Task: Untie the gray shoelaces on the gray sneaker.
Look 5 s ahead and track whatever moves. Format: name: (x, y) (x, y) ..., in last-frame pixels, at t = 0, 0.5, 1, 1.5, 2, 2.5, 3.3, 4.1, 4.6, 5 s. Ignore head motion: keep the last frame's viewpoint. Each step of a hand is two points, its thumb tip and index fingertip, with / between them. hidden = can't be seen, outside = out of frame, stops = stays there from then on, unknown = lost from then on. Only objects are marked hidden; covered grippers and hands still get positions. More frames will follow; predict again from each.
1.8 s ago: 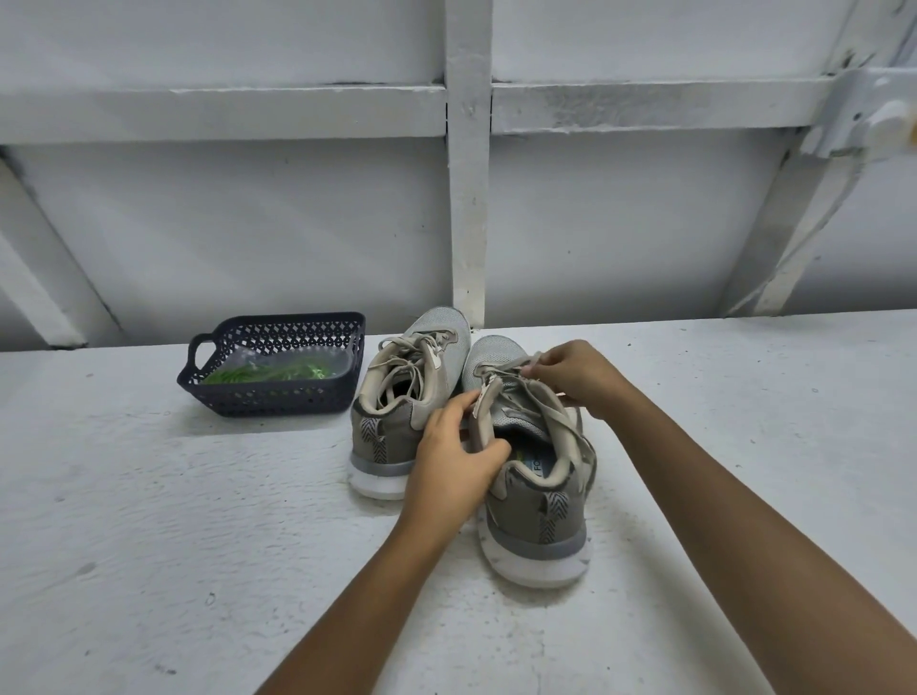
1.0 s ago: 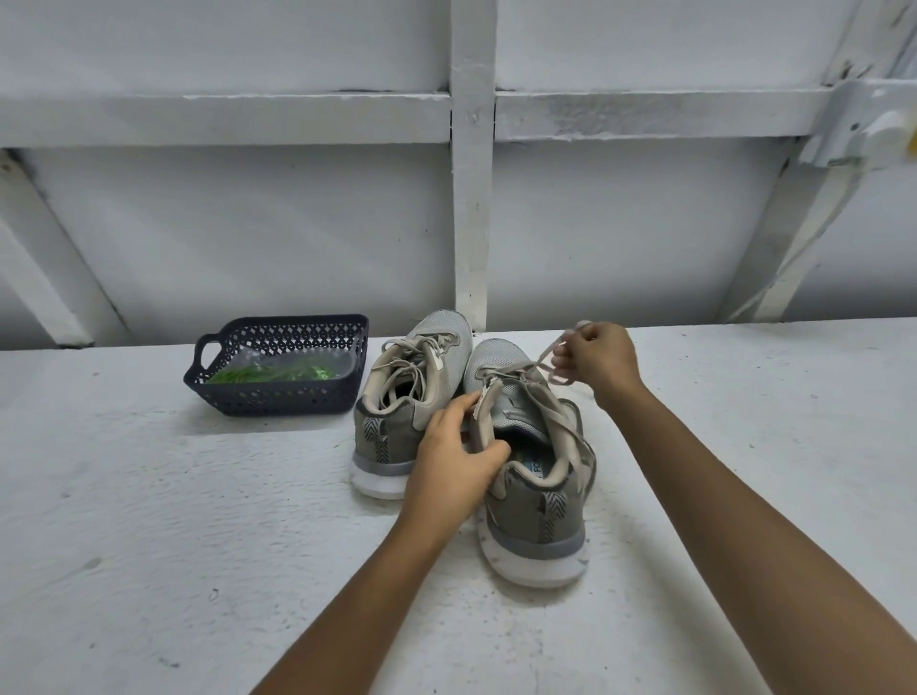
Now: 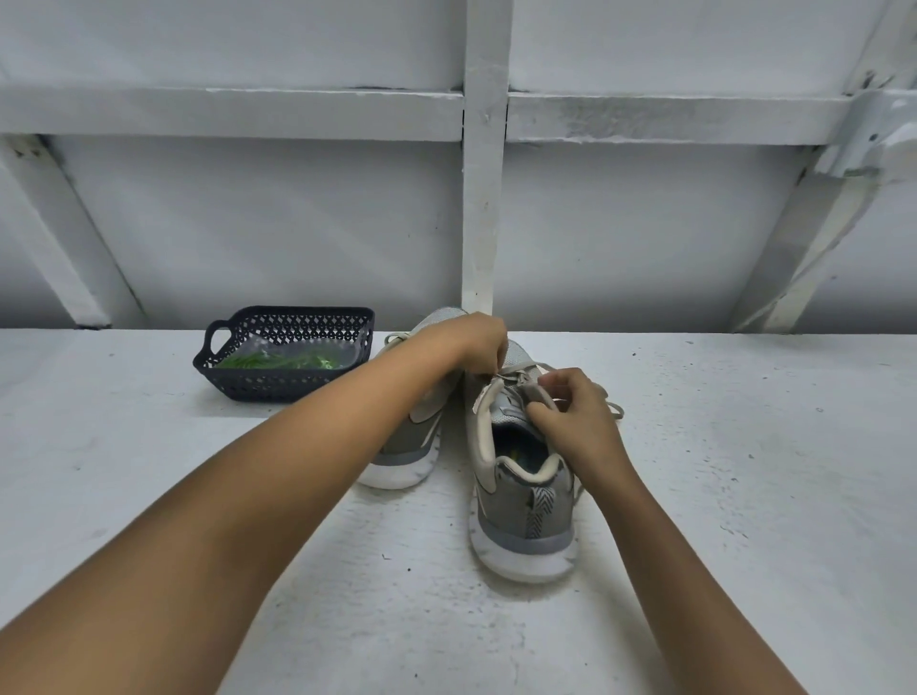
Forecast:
gray shoelace: (519, 373) (520, 369) (525, 372) (515, 371) (499, 369) (501, 372) (492, 370) (496, 371) (510, 374) (496, 369)
left hand: (487, 361)/(494, 368) (493, 344)/(502, 342) (489, 365)/(493, 364) (488, 353)/(500, 347) (468, 322)/(468, 315) (462, 328)/(461, 321) (429, 302)/(429, 288) (450, 323)/(448, 319) (481, 360)/(480, 360) (431, 318)/(429, 298)
right hand: (527, 402)/(535, 383) (528, 397)/(533, 396) stops

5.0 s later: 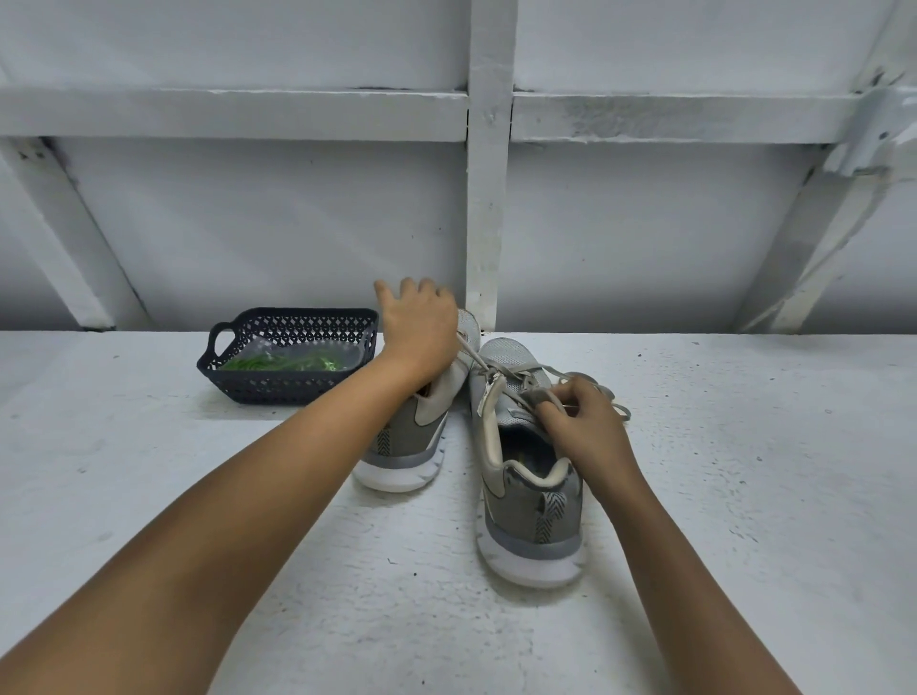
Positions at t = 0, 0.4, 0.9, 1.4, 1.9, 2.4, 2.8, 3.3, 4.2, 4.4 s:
gray shoelace: (502, 371) (514, 377) (498, 372) (506, 369) (512, 372) (514, 362) (520, 368) (517, 367) (525, 374) (528, 371)
left hand: (436, 319)/(434, 300) (483, 362)/(486, 351) (434, 312)/(424, 316) (515, 407)/(492, 361) (505, 428)/(505, 387) (501, 428)/(492, 385) (500, 430)/(504, 383) (498, 433)/(506, 383) (500, 431)/(494, 385) (498, 433)/(501, 384)
right hand: (534, 395)/(541, 401) (533, 398)/(539, 400) (532, 393)/(539, 401) (530, 369)/(524, 366) (528, 373)/(524, 371) (541, 350)/(539, 340) (540, 356)/(536, 365) (539, 353)/(543, 374) (534, 338)/(544, 365) (549, 348)/(549, 362)

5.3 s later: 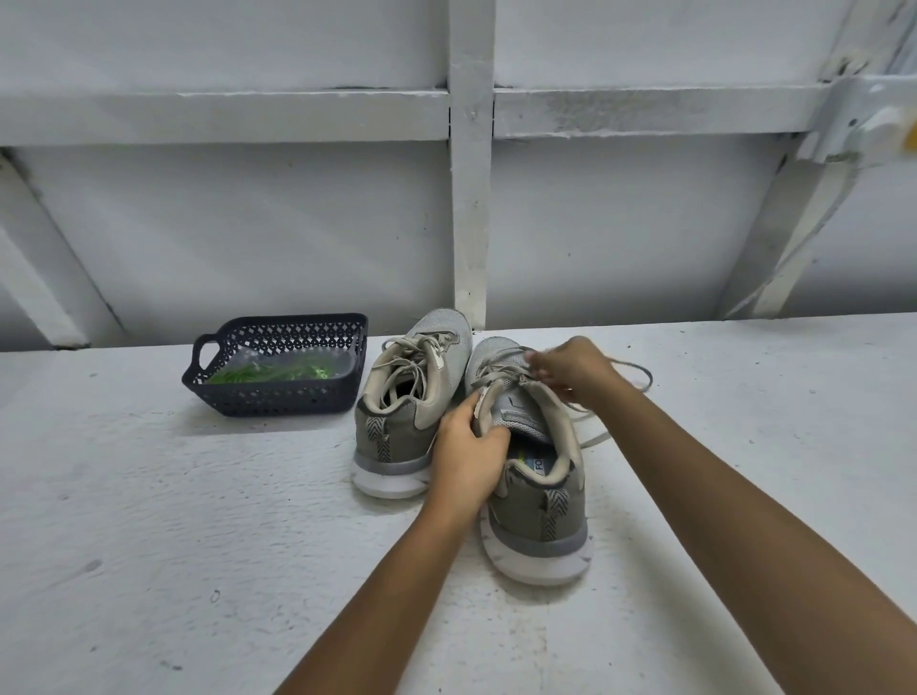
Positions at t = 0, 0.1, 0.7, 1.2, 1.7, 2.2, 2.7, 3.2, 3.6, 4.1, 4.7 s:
gray shoelace: (524, 368) (527, 368) (549, 371) (543, 369) (537, 366) (520, 356) (525, 360) (528, 361) (517, 353) (518, 354) (528, 359)
left hand: (497, 433)/(509, 383) (496, 433)/(511, 382) (499, 431)/(489, 387) (502, 417)/(495, 391) (476, 351)/(472, 358) (452, 283)/(453, 265) (465, 334)/(464, 330) (469, 352)/(465, 355) (432, 311)/(432, 292) (432, 302)/(431, 313) (463, 346)/(466, 351)
right hand: (526, 355)/(541, 372) (532, 357)/(539, 371) (563, 333)/(553, 345) (555, 361)/(568, 381) (536, 397)/(529, 388) (536, 398)/(528, 396) stops

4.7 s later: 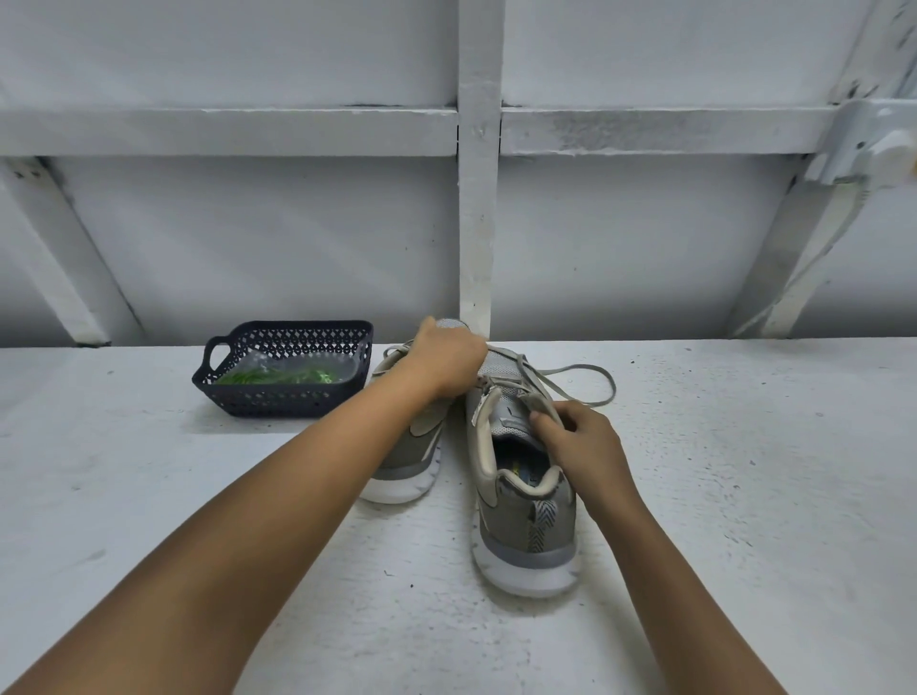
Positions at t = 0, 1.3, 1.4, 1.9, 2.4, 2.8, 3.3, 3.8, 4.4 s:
gray shoelace: (527, 371) (524, 369) (524, 370) (525, 372) (508, 354) (516, 341) (501, 327) (502, 316) (487, 273)
left hand: (464, 356)/(467, 361) (484, 355)/(464, 356) (484, 360)/(473, 364) (493, 364)/(480, 369) (450, 280)/(459, 288) (518, 326)/(520, 344) (496, 289)/(499, 312) (518, 251)/(562, 275) (484, 287)/(505, 325)
right hand: (532, 411)/(527, 410) (539, 404)/(533, 413) (539, 404)/(533, 413) (539, 405)/(534, 416) (536, 404)/(532, 413) (504, 360)/(519, 308) (480, 365)/(464, 364) (491, 350)/(482, 370) (497, 223)/(507, 247)

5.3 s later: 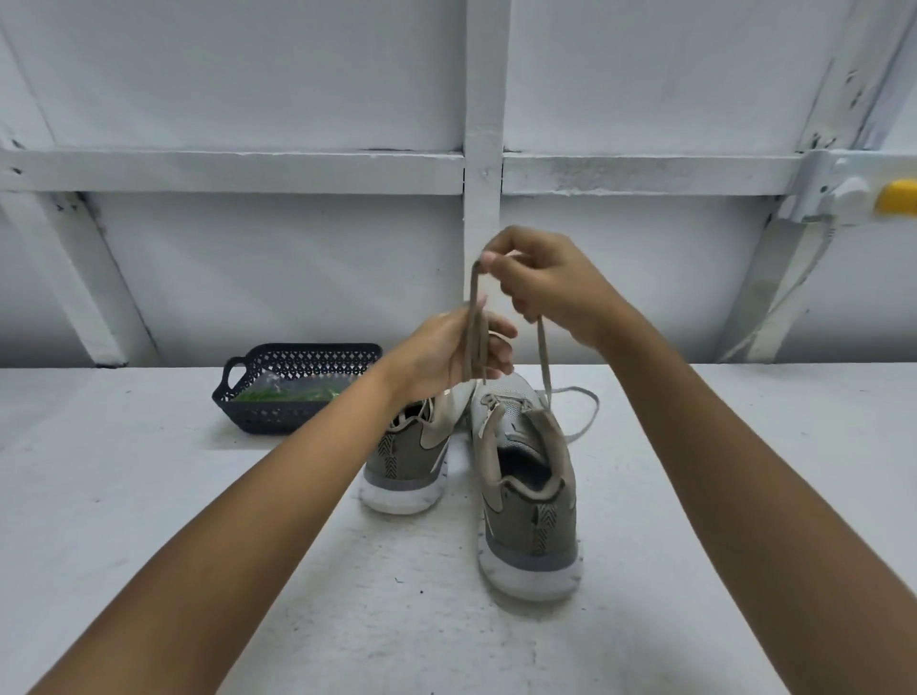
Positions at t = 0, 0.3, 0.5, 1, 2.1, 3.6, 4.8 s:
gray shoelace: (477, 318) (475, 337) (448, 313) (476, 343) (467, 326) (457, 363) (409, 395)
left hand: (486, 293)/(516, 339) (487, 285)/(508, 309) (444, 262)/(477, 268) (475, 289)/(516, 351) (474, 275)/(505, 294) (461, 307)/(475, 385) (402, 359)/(418, 366)
right hand: (481, 256)/(480, 270) (488, 324)/(487, 338) (460, 370)/(459, 385) (486, 270)/(485, 285) (483, 331)/(479, 349) (456, 345)/(468, 343) (420, 361)/(431, 367)

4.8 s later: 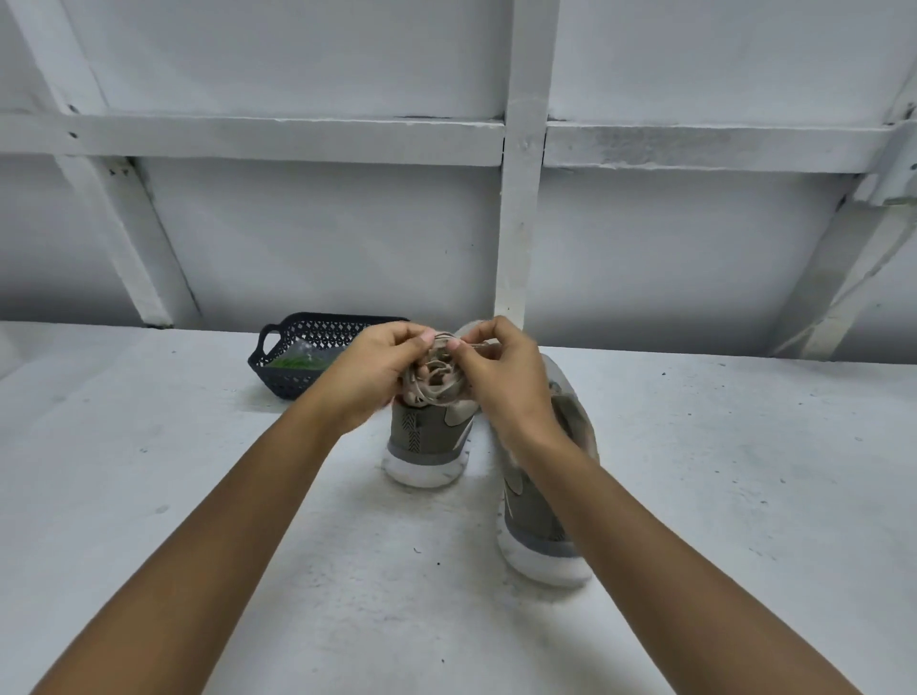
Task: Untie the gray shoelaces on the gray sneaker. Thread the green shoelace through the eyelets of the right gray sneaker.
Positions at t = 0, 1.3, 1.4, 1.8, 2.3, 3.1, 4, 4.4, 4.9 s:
gray shoelace: (434, 373) (330, 457) stops
clear plastic bag with green shoelace: (298, 358) (298, 358) (298, 358) (295, 351) (321, 338) (381, 313) (418, 339) (428, 334) (427, 349)
left hand: (429, 336)/(445, 344) (305, 343)/(308, 347) (337, 337)/(344, 341) (380, 355)/(379, 366) (367, 313)/(371, 321) (458, 237)/(453, 245) (477, 293)/(478, 297) (453, 284)/(455, 289) (485, 291)/(487, 301)
right hand: (447, 339)/(458, 346) (337, 288)/(340, 297) (356, 279)/(367, 281) (386, 342)/(401, 336) (384, 311)/(391, 313) (459, 245)/(457, 252) (492, 300)/(491, 304) (527, 310)/(523, 314) (497, 328)/(479, 313)

